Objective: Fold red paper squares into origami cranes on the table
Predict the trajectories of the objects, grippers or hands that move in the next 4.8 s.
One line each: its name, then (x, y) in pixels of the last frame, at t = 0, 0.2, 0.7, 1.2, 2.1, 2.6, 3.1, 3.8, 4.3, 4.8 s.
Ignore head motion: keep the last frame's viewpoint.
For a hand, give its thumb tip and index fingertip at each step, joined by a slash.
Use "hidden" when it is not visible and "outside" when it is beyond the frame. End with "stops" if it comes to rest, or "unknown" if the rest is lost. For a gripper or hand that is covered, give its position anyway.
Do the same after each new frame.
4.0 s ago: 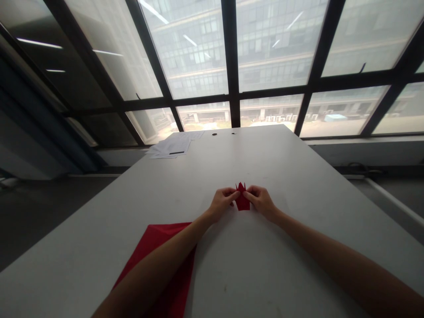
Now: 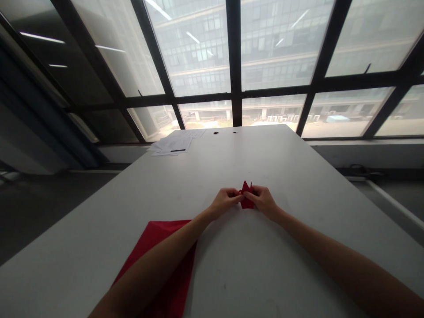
red origami crane: (246, 196) (246, 196) (246, 195) (244, 193) (244, 196) (245, 197) (245, 187) (241, 184) (241, 184) (242, 188)
left hand: (245, 195)/(242, 200) (243, 193)/(243, 194) (245, 196)/(244, 198) (243, 194)/(240, 197) (244, 196)/(243, 199) (245, 197)/(243, 199) (245, 193)/(246, 194) (241, 191)/(241, 192) (234, 182)/(240, 193) (241, 191)/(241, 192)
right hand: (244, 192)/(245, 195) (243, 193)/(245, 196) (244, 191)/(244, 194) (245, 190)/(244, 193) (248, 186)/(246, 193) (250, 183)/(244, 191) (248, 187)/(246, 189) stops

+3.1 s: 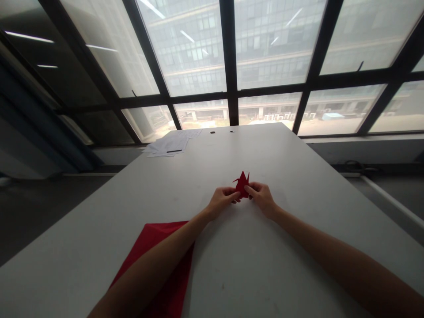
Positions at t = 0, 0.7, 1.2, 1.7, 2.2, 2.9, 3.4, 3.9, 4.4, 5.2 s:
red origami crane: (242, 186) (238, 184) (238, 183) (239, 187) (239, 187) (240, 189) (239, 189) (239, 191) stops
left hand: (242, 192)/(244, 193) (238, 190)/(238, 191) (231, 181)/(237, 192) (238, 190)/(238, 191) (239, 191)/(231, 189) (240, 191)/(239, 189) (238, 191)/(238, 188) (239, 191)/(239, 191) stops

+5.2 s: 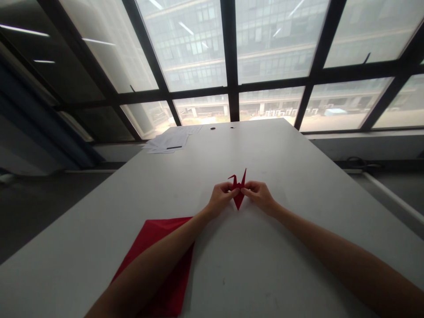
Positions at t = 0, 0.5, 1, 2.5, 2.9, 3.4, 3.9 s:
red origami crane: (238, 191) (240, 190) (240, 189) (239, 189) (239, 189) (244, 184) (246, 182)
left hand: (240, 190)/(239, 190) (238, 185)/(238, 191) (238, 186)/(239, 189) (238, 185)/(239, 189) (237, 184)/(238, 189) (238, 188)/(234, 175) (230, 189)/(228, 172)
right hand: (241, 189)/(241, 191) (243, 187)/(242, 189) (243, 186)/(244, 189) (242, 186)/(242, 188) (244, 183)/(243, 185) (251, 177)/(251, 179) (251, 176)/(250, 177)

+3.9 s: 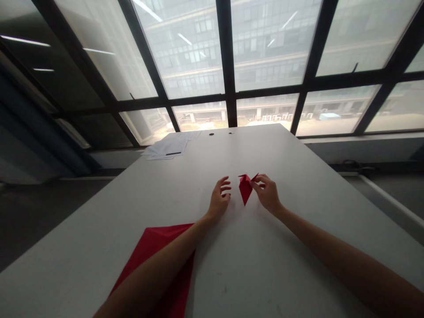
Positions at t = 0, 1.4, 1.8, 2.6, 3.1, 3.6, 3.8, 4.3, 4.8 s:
red origami crane: (246, 188) (241, 168) stops
red paper square: (159, 271) (159, 271) (156, 270) (185, 253) (193, 251) (259, 228) (261, 229) (253, 226) (255, 226)
red paper square: hidden hidden hidden hidden (151, 268) (180, 257) (165, 259) (146, 307) (146, 307)
left hand: (230, 195)/(228, 178) (218, 170)/(217, 163) (182, 180)/(185, 175) (165, 200)/(169, 194) (178, 202)/(183, 198) (204, 238)/(215, 224) (173, 242)/(186, 230) (248, 209)/(256, 205) (229, 207)/(232, 211)
right hand: (251, 182)/(250, 183) (235, 186)/(232, 185) (184, 278)/(179, 245) (212, 242)/(208, 229) (219, 232)/(215, 236) (278, 218)/(272, 218) (277, 224)/(270, 221) (250, 219)/(245, 206) (252, 219)/(246, 204)

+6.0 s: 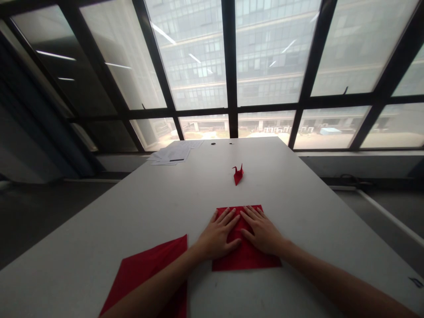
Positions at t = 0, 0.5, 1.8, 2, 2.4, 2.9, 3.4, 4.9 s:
red paper square: (242, 234) (243, 237) (248, 226) (249, 224) (249, 224) (250, 232) (253, 228) (250, 212)

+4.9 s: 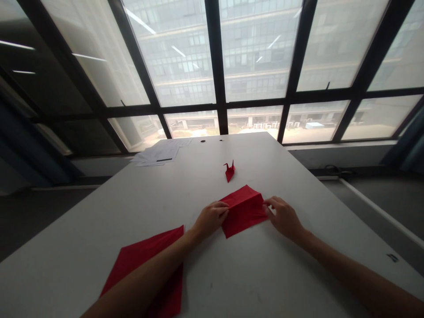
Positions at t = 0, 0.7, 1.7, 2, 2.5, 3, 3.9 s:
red paper square: (243, 208) (243, 223) (244, 215) (245, 215) stops
right hand: (265, 205)/(262, 204) (257, 223)/(252, 211) (261, 210)/(256, 211) (259, 210)/(255, 212) (259, 210)/(256, 212) (262, 205)/(258, 206) (276, 203)/(267, 195)

